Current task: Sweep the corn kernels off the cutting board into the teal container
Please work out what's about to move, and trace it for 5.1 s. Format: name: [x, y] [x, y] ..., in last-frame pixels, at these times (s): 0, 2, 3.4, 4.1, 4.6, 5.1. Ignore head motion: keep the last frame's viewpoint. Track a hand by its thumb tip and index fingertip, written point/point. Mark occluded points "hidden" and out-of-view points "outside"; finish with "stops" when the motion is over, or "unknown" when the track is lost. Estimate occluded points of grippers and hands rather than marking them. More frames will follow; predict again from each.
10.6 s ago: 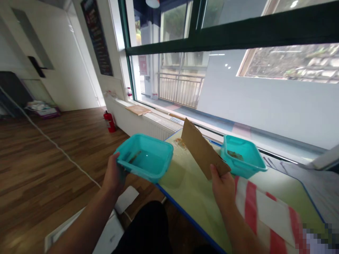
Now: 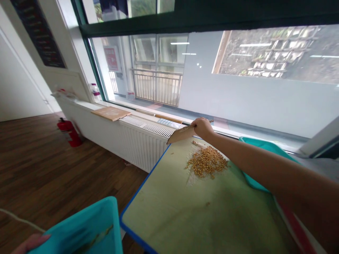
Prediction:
brown cardboard piece: [183, 133] [196, 160] [203, 183] [214, 205] [221, 226] [227, 239]
pile of corn kernels: [207, 162] [206, 167] [211, 182] [222, 197] [235, 212] [239, 221]
right hand: [197, 128]/[190, 128] [216, 152]/[207, 153] [229, 175]/[216, 173] [242, 191]/[228, 190] [249, 206]/[237, 209] [257, 214]/[243, 220]

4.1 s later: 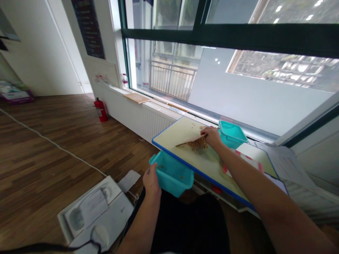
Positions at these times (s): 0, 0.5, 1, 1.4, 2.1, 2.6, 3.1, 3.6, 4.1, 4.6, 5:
teal plastic container: [172, 174] [177, 176] [180, 176] [180, 176] [177, 174] [178, 175] [176, 174] [175, 173] [188, 184] [205, 194] [201, 193]
brown cardboard piece: [193, 142] [193, 146] [193, 147] [195, 140] [211, 129] [206, 136] [204, 137] [202, 138] [200, 140] [201, 140] [206, 139]
pile of corn kernels: [199, 145] [202, 148] [202, 149] [198, 147] [198, 147] [198, 147] [198, 147] [195, 148] [194, 150] [198, 151] [208, 145]
left hand: [155, 163]/[157, 165] [162, 162]/[162, 164] [165, 164]/[164, 165] [164, 163]/[164, 165] [161, 163]/[161, 164] [163, 162]/[163, 164] [161, 161]/[161, 163] [160, 161]/[161, 163] [172, 170]/[171, 172] [187, 176]/[185, 177] [184, 176]/[181, 177]
right hand: [206, 136]/[200, 136] [205, 139]/[201, 140] [206, 139]/[201, 141] [210, 132]/[203, 134] [215, 126]/[216, 124] [207, 133]/[208, 130] [205, 134]/[206, 132] [201, 135]/[205, 134] [200, 137]/[204, 135] [204, 141]/[206, 138] [213, 142]/[217, 139]

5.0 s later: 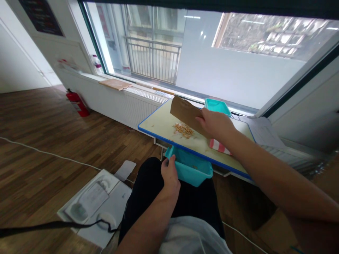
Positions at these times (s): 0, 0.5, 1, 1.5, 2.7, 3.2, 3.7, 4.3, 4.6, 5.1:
teal plastic container: [190, 167] [190, 167] [189, 166] [189, 165] [159, 161] [148, 149] [150, 150] [169, 159] stops
brown cardboard piece: [191, 116] [195, 134] [187, 137] [187, 139] [158, 121] [153, 122] [159, 123] [173, 133] [173, 137] [190, 123]
left hand: [173, 155]/[171, 157] [173, 155]/[172, 157] [172, 155]/[171, 157] [171, 154]/[171, 156] [141, 156]/[142, 158] [130, 141]/[132, 144] [133, 141]/[133, 143] [150, 145]/[150, 146] stops
right hand: [197, 118]/[201, 115] [205, 138]/[210, 136] [198, 142]/[204, 140] [195, 140]/[199, 139] [160, 118]/[165, 116] [155, 120]/[161, 119] [164, 123]/[171, 121] [177, 131]/[183, 129] [177, 135]/[183, 134] [191, 119]/[196, 116]

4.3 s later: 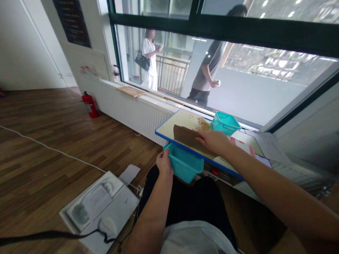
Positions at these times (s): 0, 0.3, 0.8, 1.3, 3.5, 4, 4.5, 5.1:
brown cardboard piece: [193, 139] [193, 142] [207, 132] [202, 124] [194, 136] [202, 131] [209, 125] [231, 133]
pile of corn kernels: [203, 125] [203, 125] [203, 125] [203, 125] [204, 138] stops
left hand: [168, 149]/[166, 151] [168, 148]/[166, 150] [169, 148]/[167, 151] [169, 147]/[168, 149] [172, 148]/[170, 149] stops
right hand: [197, 137]/[201, 137] [198, 141]/[202, 141] [209, 128]/[212, 126] [204, 122]/[206, 122] [205, 132]/[200, 131] unknown

